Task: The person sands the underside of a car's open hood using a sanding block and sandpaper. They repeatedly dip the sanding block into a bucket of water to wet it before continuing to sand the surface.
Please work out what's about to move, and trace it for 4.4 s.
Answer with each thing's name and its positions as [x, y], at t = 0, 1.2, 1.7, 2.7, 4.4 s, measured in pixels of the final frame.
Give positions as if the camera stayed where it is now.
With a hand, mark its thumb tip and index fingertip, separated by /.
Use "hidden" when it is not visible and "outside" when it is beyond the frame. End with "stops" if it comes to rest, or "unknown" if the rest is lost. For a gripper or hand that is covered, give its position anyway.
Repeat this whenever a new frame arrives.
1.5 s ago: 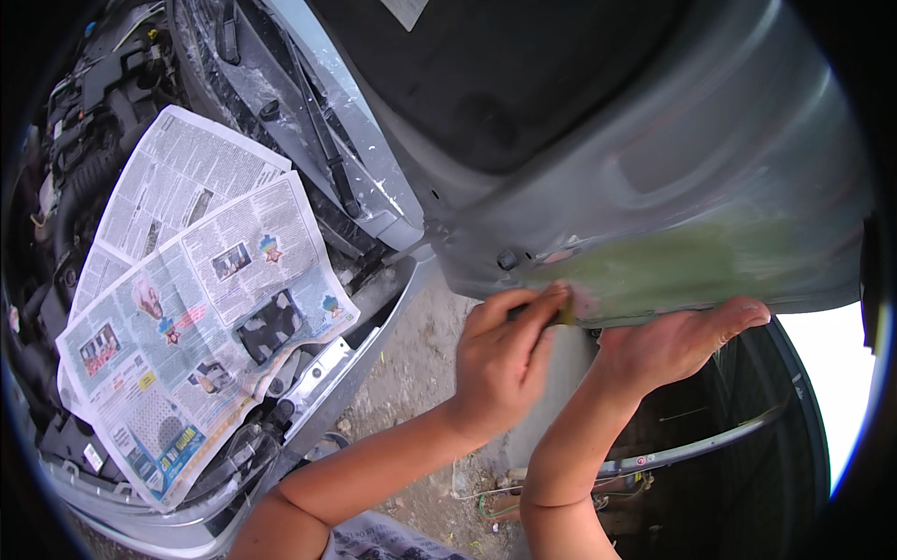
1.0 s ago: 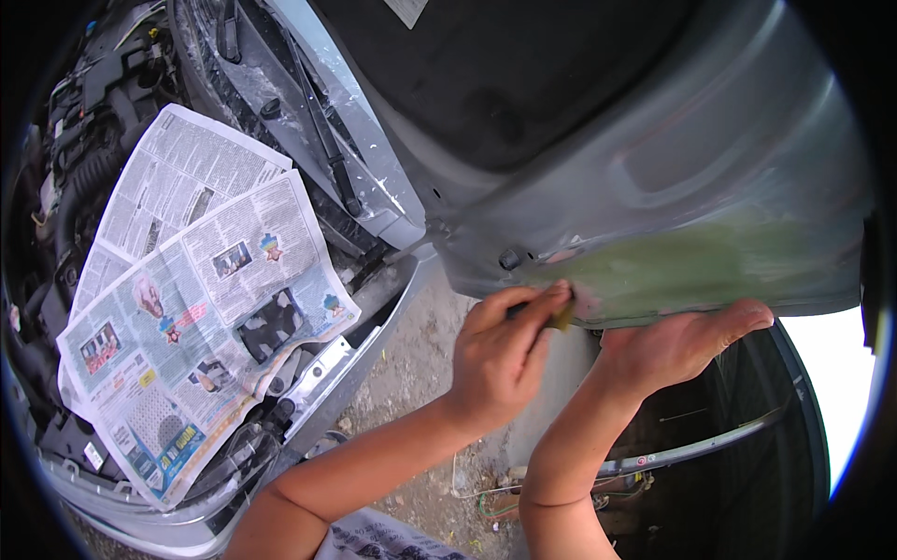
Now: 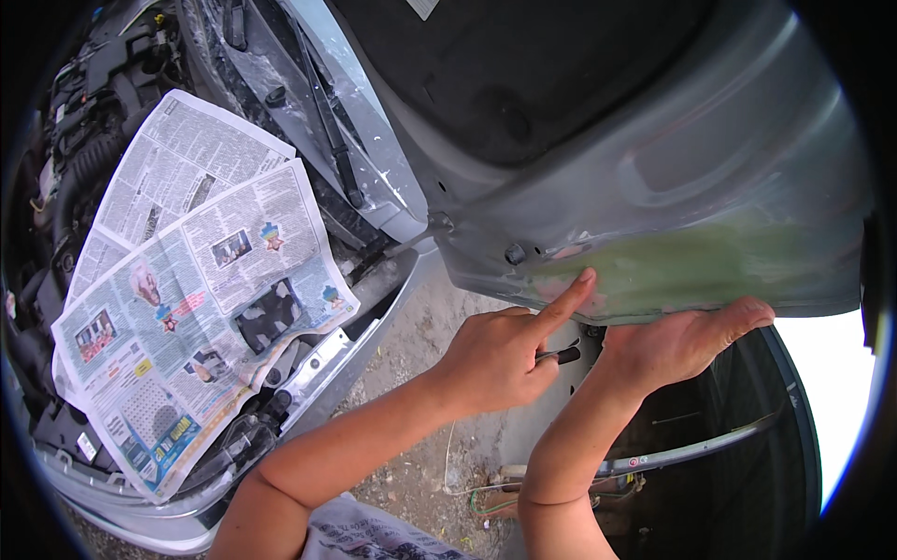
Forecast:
black sandpaper: [562, 356] [479, 389] [452, 457] [324, 447] [444, 454]
thin yellow sanding block: hidden [497, 354] [463, 427] [303, 447] hidden
left hand: [540, 361]/[584, 268] [470, 356]/[490, 353] [447, 438]/[448, 440] [304, 457]/[301, 455] [443, 466]/[439, 454]
right hand: [757, 318]/[752, 257] [719, 376]/[721, 269] [467, 441]/[453, 427] [326, 452]/[325, 450] [443, 454]/[442, 451]

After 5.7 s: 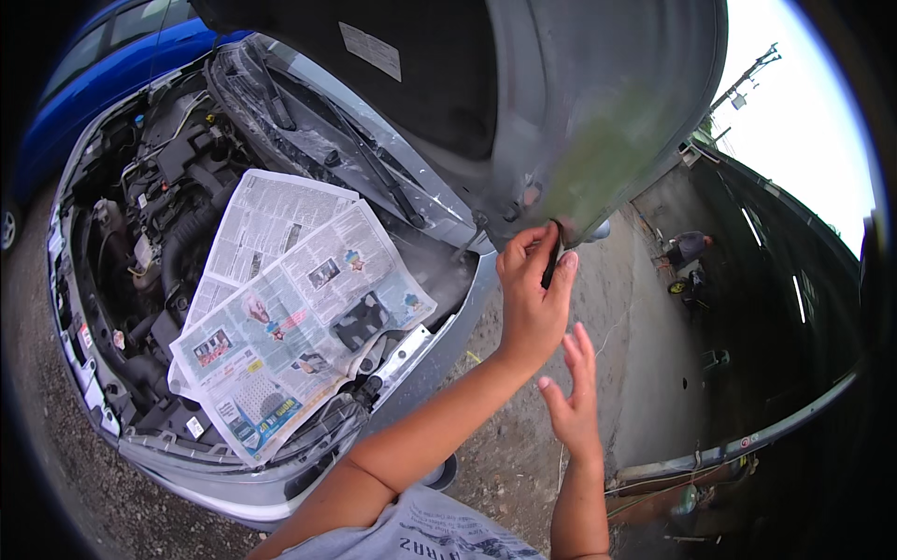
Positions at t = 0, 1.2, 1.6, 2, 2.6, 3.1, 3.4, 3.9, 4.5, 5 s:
black sandpaper: [552, 256] [536, 238] [554, 235] [550, 235] [557, 236] [550, 236] [559, 233] [546, 236] [560, 232] [549, 238]
left hand: [567, 256]/[550, 232] [542, 252]/[545, 223] [545, 250]/[548, 222] [549, 249]/[550, 219] [554, 251]/[553, 223] [548, 251]/[550, 224] stops
right hand: [544, 380]/[567, 334] [624, 124]/[636, 101] [629, 118]/[641, 99] [634, 119]/[639, 100] [634, 121]/[639, 105] [637, 121]/[647, 103] [640, 120]/[652, 102] stops

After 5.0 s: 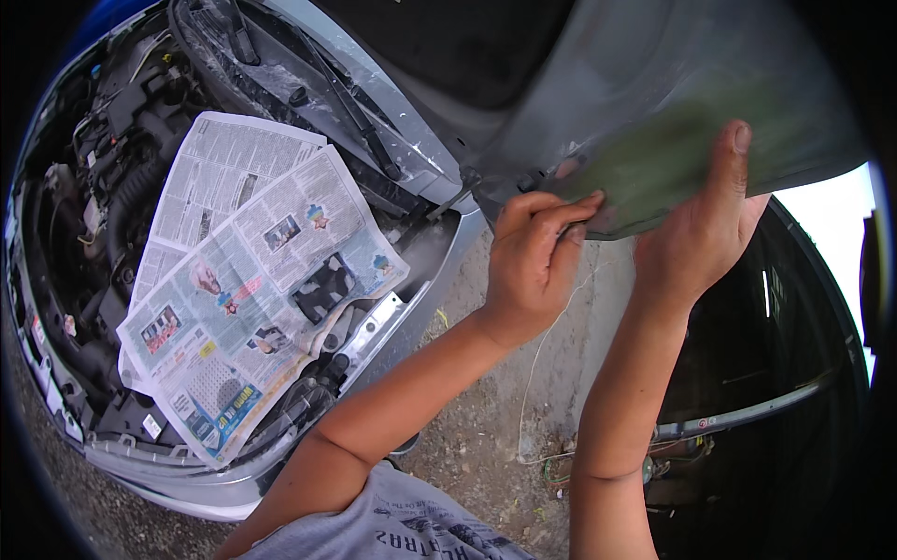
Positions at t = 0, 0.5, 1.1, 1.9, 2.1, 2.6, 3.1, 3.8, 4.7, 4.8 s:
black sandpaper: [576, 224] [563, 220] [586, 222] [569, 266] [579, 265] [561, 269] [541, 278] [612, 294] [577, 310] [562, 319]
left hand: [572, 231]/[584, 209] [564, 234]/[576, 208] [579, 235]/[589, 201] [558, 276]/[575, 186] [567, 280]/[599, 179] [552, 285]/[580, 191] [527, 290]/[545, 207] [599, 307]/[573, 199] [563, 322]/[577, 242] [553, 329]/[567, 284]
right hand: [745, 129]/[735, 102] [748, 126]/[740, 103] [740, 126]/[737, 107] [740, 134]/[739, 105] [740, 133]/[741, 104] [741, 130]/[738, 103] [739, 130]/[735, 102] [735, 132]/[731, 108] [729, 134]/[728, 102] [720, 136]/[726, 98]

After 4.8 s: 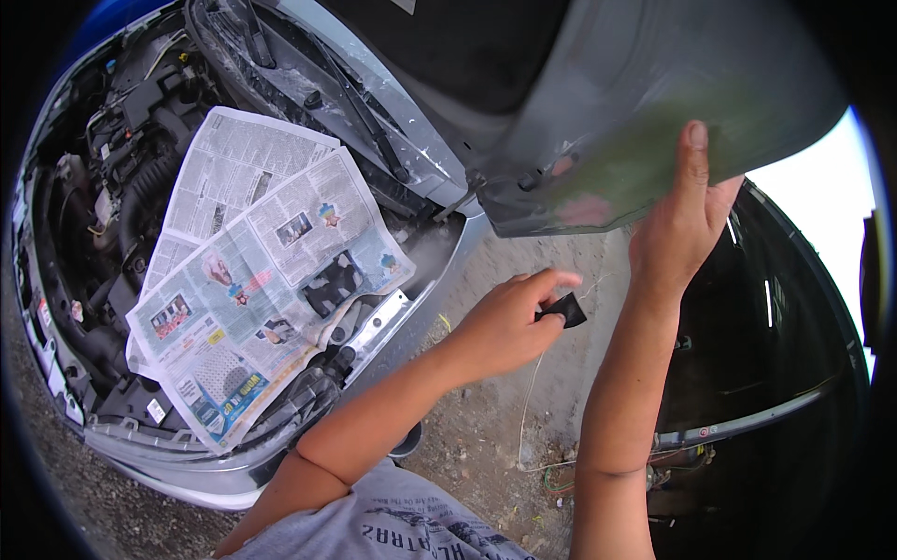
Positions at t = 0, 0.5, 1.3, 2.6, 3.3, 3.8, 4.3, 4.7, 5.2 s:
black sandpaper: [563, 311] [537, 385] [397, 436] [518, 435] [545, 443] [534, 450] [517, 454] [511, 415] [487, 341]
left hand: [555, 320]/[568, 277] [536, 380]/[538, 379] [364, 491]/[361, 489] [513, 442]/[511, 438] [546, 446]/[542, 442] [535, 452]/[530, 458] [524, 465]/[513, 446] [526, 424]/[510, 400] [491, 333]/[496, 322]
right hand: [699, 132]/[708, 100] [551, 396]/[533, 357] [398, 440]/[399, 437] [528, 442]/[514, 437] [549, 451]/[538, 448] [539, 451]/[535, 455] [517, 443]/[519, 446] [519, 411]/[518, 411] [513, 363]/[524, 344]

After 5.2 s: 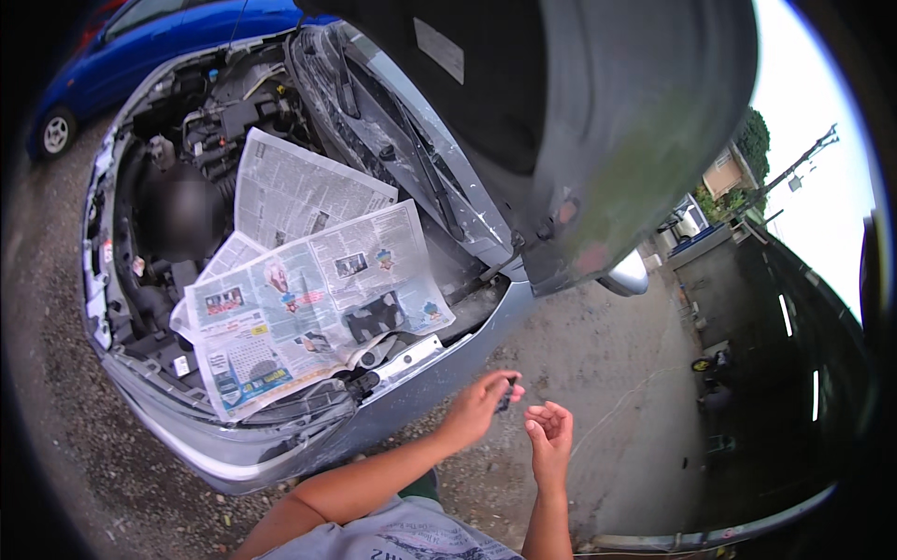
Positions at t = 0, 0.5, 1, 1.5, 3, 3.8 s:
black sandpaper: [505, 395] [523, 334] [501, 359] [445, 375] [552, 259] hidden
left hand: [509, 386]/[518, 379] [527, 337]/[529, 326] [492, 382]/[499, 353] [446, 387]/[436, 364] [348, 316]/[347, 300] [352, 321]/[346, 308]
right hand: [529, 424]/[544, 408] [544, 405]/[549, 388] [519, 357]/[510, 345] [461, 372]/[467, 366] [565, 254]/[562, 248] [592, 246]/[592, 249]

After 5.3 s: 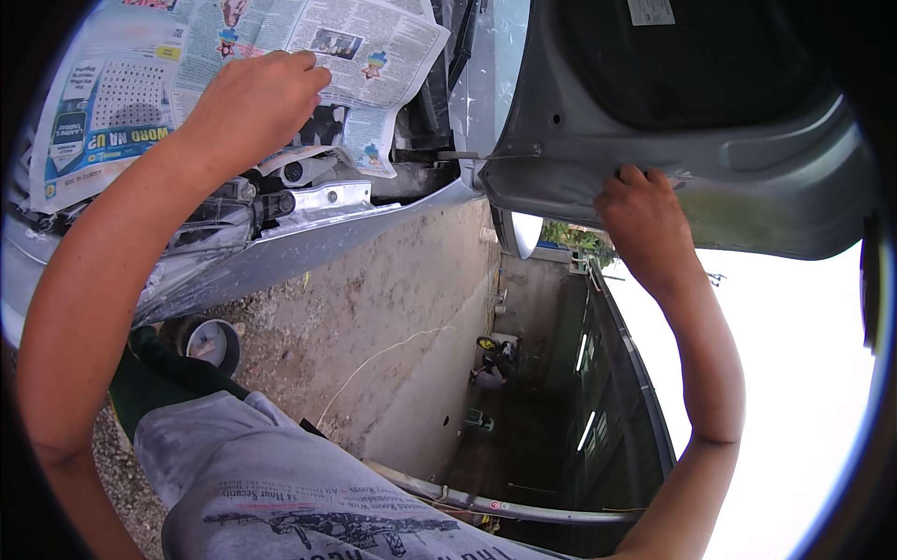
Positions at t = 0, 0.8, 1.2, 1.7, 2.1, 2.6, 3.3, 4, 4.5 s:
black sandpaper: [621, 175] [621, 176] [621, 177] [622, 177] [622, 177] hidden hidden [314, 482] [319, 442]
left hand: [306, 95]/[310, 84] [307, 99]/[310, 87] [306, 103]/[307, 92] [307, 99]/[308, 89] [306, 102]/[307, 92] [307, 103]/[309, 91] [335, 108]/[361, 59] [642, 285]/[668, 237] [583, 255]/[606, 226]
right hand: [624, 216]/[617, 218] [617, 216]/[614, 221] [619, 217]/[614, 219] [617, 217]/[611, 219] [620, 217]/[612, 218] [621, 216]/[615, 216] [678, 297]/[679, 295] [308, 472]/[313, 476] [315, 438]/[319, 441]

